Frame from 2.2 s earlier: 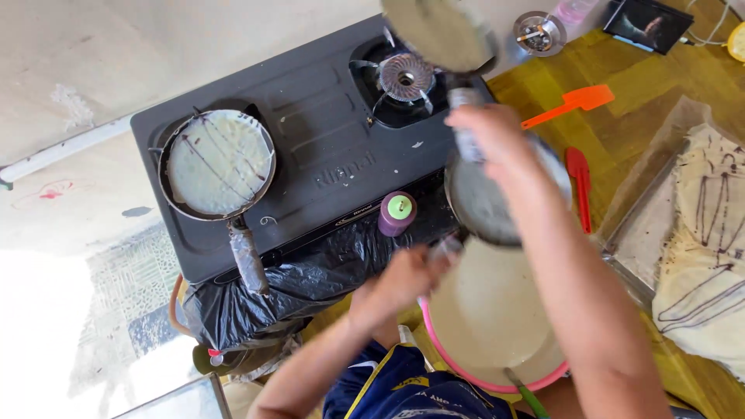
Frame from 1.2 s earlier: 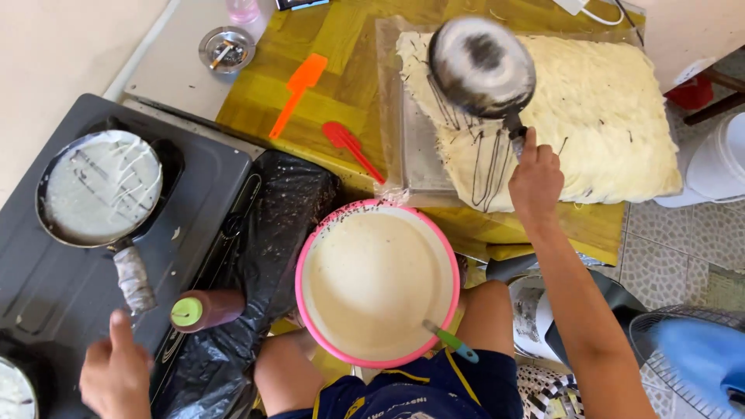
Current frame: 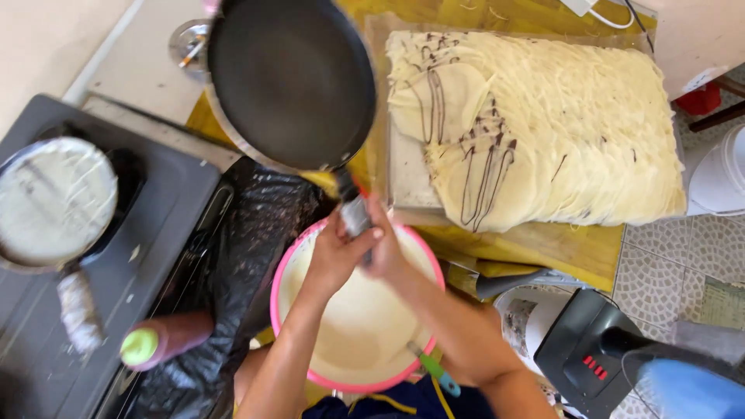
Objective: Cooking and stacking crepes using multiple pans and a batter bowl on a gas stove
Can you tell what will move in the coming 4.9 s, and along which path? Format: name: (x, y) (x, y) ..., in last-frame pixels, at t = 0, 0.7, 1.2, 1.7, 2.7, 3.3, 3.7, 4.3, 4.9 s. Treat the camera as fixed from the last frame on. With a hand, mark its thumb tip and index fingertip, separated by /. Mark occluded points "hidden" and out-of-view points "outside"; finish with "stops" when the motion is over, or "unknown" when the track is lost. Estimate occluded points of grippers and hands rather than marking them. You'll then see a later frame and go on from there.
black frying pan with wrapped handle: (291, 79) (399, 10) (432, 28) (434, 20) (454, 26) (438, 32) (445, 30) (454, 27) (514, 46)
thin crepe with chocolate stripes: (438, 102) (438, 102) (430, 123) (435, 109) (469, 95) (470, 99) (461, 109) (461, 103) (450, 107)
left hand: (379, 237)/(346, 205) (407, 105)/(392, 93) (423, 101)/(415, 92) (400, 115)/(397, 95) (482, 117)/(455, 108) (466, 119)/(441, 117) (451, 116)/(432, 102) (452, 112)/(440, 100) (496, 126)/(485, 116)
right hand: (384, 190)/(353, 212) (516, 112)/(504, 110) (446, 114)/(451, 110) (450, 125)/(446, 106) (470, 97)/(473, 77) (452, 138)/(459, 138) (468, 123)/(478, 138) (451, 129)/(460, 144) (492, 145)/(495, 142)

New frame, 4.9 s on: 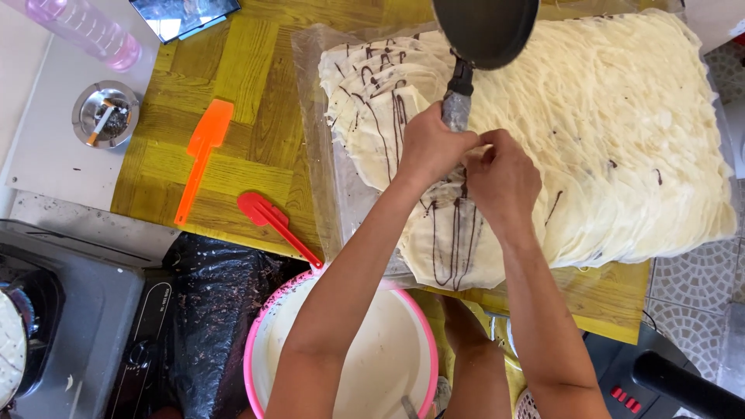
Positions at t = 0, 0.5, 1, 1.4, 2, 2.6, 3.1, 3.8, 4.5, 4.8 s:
black frying pan with wrapped handle: (485, 23) (251, 115) (217, 313) (218, 310) (163, 362) outside (322, 388) (273, 409) outside (295, 384)
sauce squeeze bottle with green cap: hidden outside outside outside outside (180, 403) (355, 376) (354, 390) (193, 343) (193, 343)
ladle with green handle: (410, 407) (410, 407) (410, 407) (410, 407) (410, 407) (410, 407) (410, 407) (410, 407) (405, 376) (410, 356)
thin crepe with chocolate stripes: (402, 140) (420, 135) (406, 140) (390, 147) stops
left hand: (472, 144)/(460, 126) (346, 299)/(330, 270) outside (302, 410)/outside outside outside outside outside outside outside
right hand: (474, 159)/(479, 152) (477, 113)/(486, 127) (450, 83)/(469, 73) (466, 86)/(481, 85) (500, 70)/(529, 39) outside/(175, 378) (366, 414)/(350, 360) outside/(320, 366) (422, 353)/(426, 337) (451, 334)/(453, 327)

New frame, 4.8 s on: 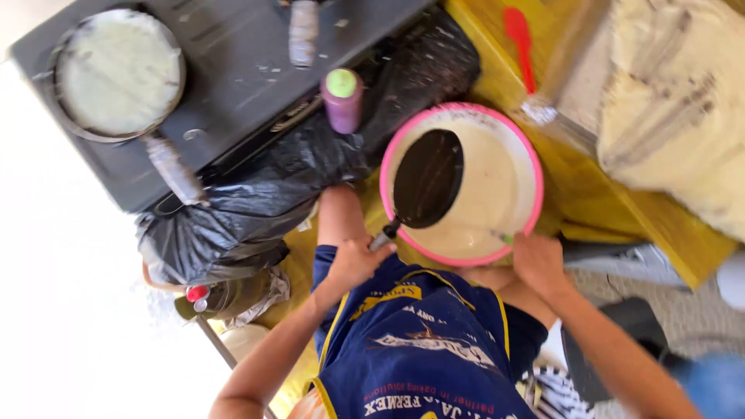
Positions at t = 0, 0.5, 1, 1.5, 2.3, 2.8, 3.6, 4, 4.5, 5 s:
black frying pan with wrapped handle: (427, 179) (454, 164) (441, 147) (445, 152) (487, 196) (504, 192) (464, 169) (465, 182) (455, 172) (484, 165)
ladle with green handle: (495, 235) (544, 226) (540, 188) (523, 186) (531, 199) (572, 184) (575, 204) (501, 245) (509, 270) (509, 270)
left hand: (393, 248)/(372, 262) (409, 216)/(384, 228) (409, 203)/(399, 221) (419, 243)/(415, 253) (439, 246)/(420, 254) (439, 263)/(428, 269) (411, 243)/(398, 247) (399, 228)/(375, 225) (399, 237)/(388, 230) (383, 223)/(385, 230)
right hand: (519, 248)/(523, 245) (598, 271)/(595, 252) (577, 247)/(578, 217) (583, 258)/(577, 230) (557, 261)/(568, 233) (603, 261)/(613, 232) (605, 278)/(624, 254) (526, 277)/(516, 265) (516, 279)/(512, 266) (164, 168)/(172, 176)

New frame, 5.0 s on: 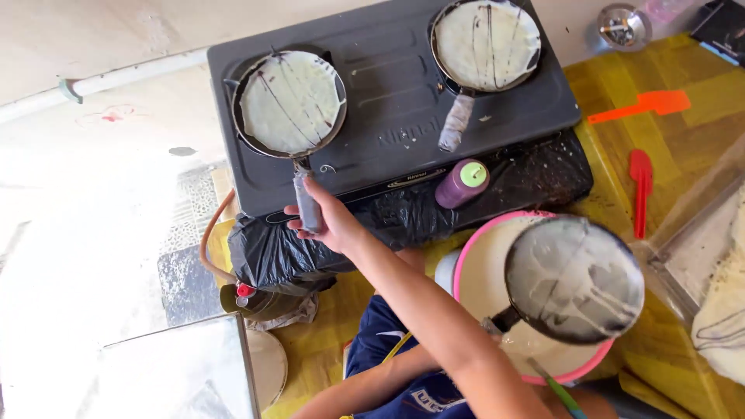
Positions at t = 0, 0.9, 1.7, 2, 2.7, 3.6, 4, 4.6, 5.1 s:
black frying pan with wrapped handle: (574, 279) (285, 102) (296, 114) stops
black frying pan with wrapped handle: (289, 104) (595, 225) outside outside (306, 219) (556, 327) (526, 269) (390, 238) (525, 286)
sauce squeeze bottle with green cap: (462, 184) (462, 184) (462, 184) (462, 184) (462, 199) (630, 374) (642, 326) (459, 186) (459, 186)
ladle with green handle: (555, 388) (555, 388) (555, 388) (555, 388) (555, 388) (555, 388) (555, 388) (576, 371) (592, 358)
thin crepe with chocolate stripes: (290, 102) (597, 224) hidden hidden outside stops
left hand: (454, 295)/(452, 302) (297, 178)/(308, 189) unknown
right hand: (302, 184)/(298, 190) (616, 354)/(576, 317) outside outside (433, 216)/(485, 185) (597, 390)/(621, 359) (608, 314)/(652, 293) (472, 273)/(493, 250) (592, 371)/(592, 370)

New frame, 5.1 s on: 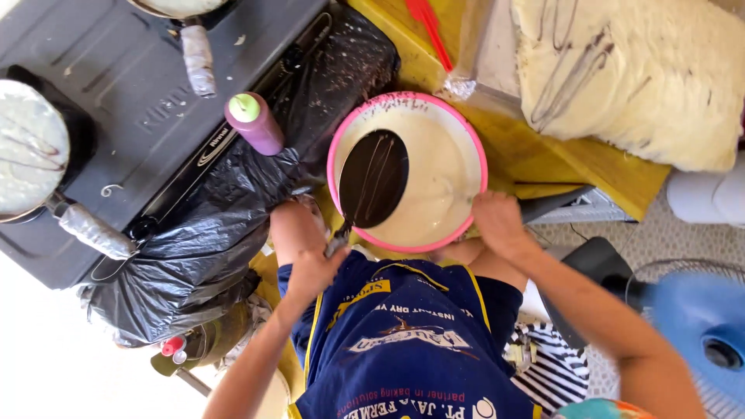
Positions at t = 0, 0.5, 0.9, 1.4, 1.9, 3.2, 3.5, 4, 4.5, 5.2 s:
black frying pan with wrapped handle: (372, 178) (391, 144) (382, 137) (373, 140) (427, 167) (437, 148) (437, 157) (441, 167) (419, 164) (382, 156)
ladle with green handle: (466, 200) (483, 186) (446, 156) (439, 148) (461, 158) (518, 174) (507, 147) (491, 135) (460, 217) (469, 244)
left hand: (350, 251)/(329, 270) (351, 208)/(326, 222) (351, 196)/(345, 218) (360, 227)/(367, 242) (389, 202)/(382, 225) (384, 238)/(379, 250) (383, 241)/(376, 255) (382, 247)/(376, 262) (340, 226)/(315, 234) (347, 231)/(332, 239)
right hand: (481, 208)/(481, 207) (536, 218)/(534, 199) (503, 205)/(496, 179) (509, 200)/(497, 175) (512, 214)/(513, 188) (573, 251)/(575, 225) (550, 217)/(555, 198) (532, 205)/(535, 183) (491, 246)/(479, 229) (403, 226)/(400, 211)

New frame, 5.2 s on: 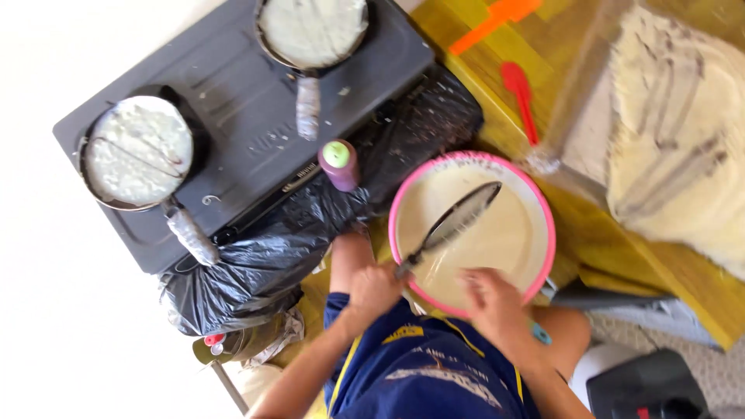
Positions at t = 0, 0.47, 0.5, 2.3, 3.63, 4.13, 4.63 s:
black frying pan with wrapped handle: (312, 26) (302, 13) (303, 12) (675, 108) (370, 136) (383, 146) (394, 154)
black frying pan with wrapped handle: (461, 216) (471, 194) (466, 182) (323, 18) stops
thin crepe with chocolate stripes: (312, 24) (303, 13) (304, 12) hidden (679, 105) (633, 128) (644, 131)
left hand: (407, 274)/(391, 279) (432, 274)/(423, 291) (428, 263)/(420, 280) unknown
right hand: (466, 285)/(465, 269) (294, 112)/(314, 125) (299, 104)/(315, 115) (705, 206)/(728, 172) (455, 228)/(441, 234) (647, 96)/(651, 93) (649, 94)/(655, 83)

